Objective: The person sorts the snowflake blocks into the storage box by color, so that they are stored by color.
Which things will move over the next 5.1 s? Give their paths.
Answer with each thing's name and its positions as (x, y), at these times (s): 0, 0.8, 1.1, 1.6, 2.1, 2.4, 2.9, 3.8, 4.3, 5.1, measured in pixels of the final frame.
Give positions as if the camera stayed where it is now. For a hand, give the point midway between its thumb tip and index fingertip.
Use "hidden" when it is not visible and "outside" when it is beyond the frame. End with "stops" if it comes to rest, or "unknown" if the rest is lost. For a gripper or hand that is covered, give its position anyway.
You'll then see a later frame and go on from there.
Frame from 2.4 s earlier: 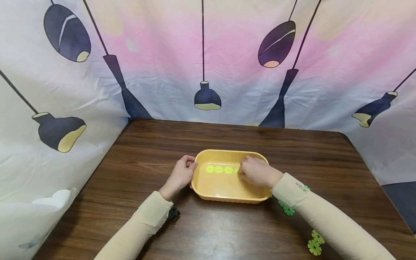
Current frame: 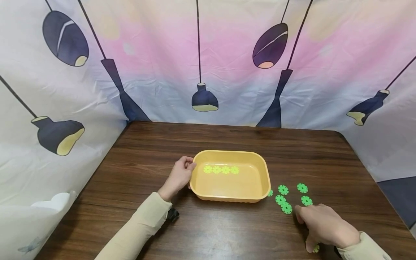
yellow snowflake block: (315, 233) (315, 233) (315, 233) (317, 233) (313, 229) (312, 229) (311, 228) (293, 199) (279, 179) (258, 170)
yellow snowflake block: (314, 246) (298, 224) (297, 220) stops
right hand: (301, 238) (300, 228) (300, 226) (305, 227) (304, 227) (304, 228) (300, 227) (287, 198) (276, 181) (252, 172)

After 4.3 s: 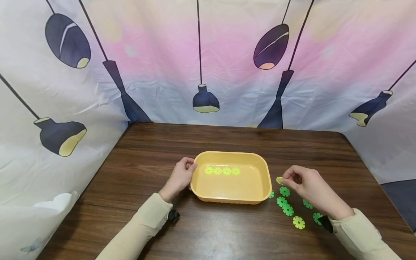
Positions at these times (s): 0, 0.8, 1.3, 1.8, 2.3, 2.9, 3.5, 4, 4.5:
yellow snowflake block: (280, 181) (258, 171) (249, 172) (245, 173) stops
right hand: (277, 183) (253, 173) (245, 176) (241, 175) (240, 177) (241, 177) (255, 164) (279, 189) (290, 222)

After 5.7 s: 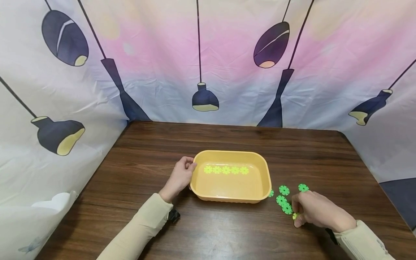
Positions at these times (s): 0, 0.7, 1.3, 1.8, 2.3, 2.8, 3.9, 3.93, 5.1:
yellow snowflake block: (296, 216) (292, 205) (286, 175) (274, 166) (258, 168) (254, 170) stops
right hand: (292, 221) (287, 207) (284, 176) (272, 166) (253, 169) (250, 173) (253, 178) (254, 177) (272, 165)

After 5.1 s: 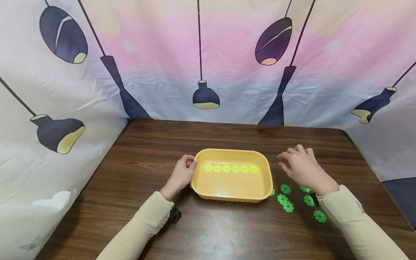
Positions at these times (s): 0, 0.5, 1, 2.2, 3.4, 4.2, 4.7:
green snowflake block: (272, 192) (272, 192) (273, 192) hidden (271, 156) (221, 163) (207, 172)
right hand: (274, 163) (266, 186) (263, 190) (262, 185) (267, 156) (216, 165) (201, 173)

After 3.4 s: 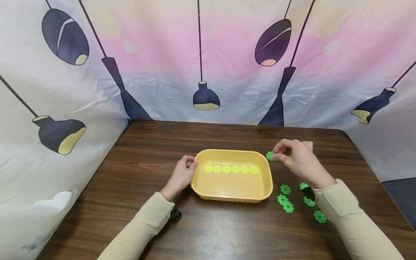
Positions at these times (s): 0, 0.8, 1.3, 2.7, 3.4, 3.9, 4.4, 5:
green snowflake block: (270, 156) (221, 163) (207, 172) (205, 178) stops
right hand: (267, 156) (217, 165) (201, 173) (200, 177) (201, 177) (215, 162) (262, 153) (279, 172)

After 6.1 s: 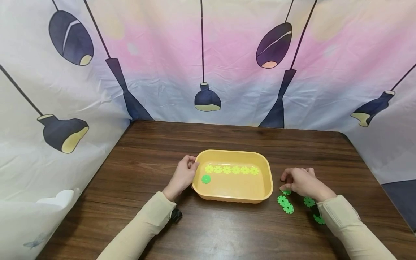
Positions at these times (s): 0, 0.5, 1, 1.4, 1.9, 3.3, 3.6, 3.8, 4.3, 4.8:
green snowflake block: (287, 191) (285, 188) (286, 188) (286, 188) (287, 189) (260, 155) (247, 157) (234, 161) (216, 173) (216, 179)
right hand: (277, 186) (279, 189) (279, 189) (280, 189) (281, 189) (258, 157) (244, 158) (230, 161) (212, 173) (210, 178)

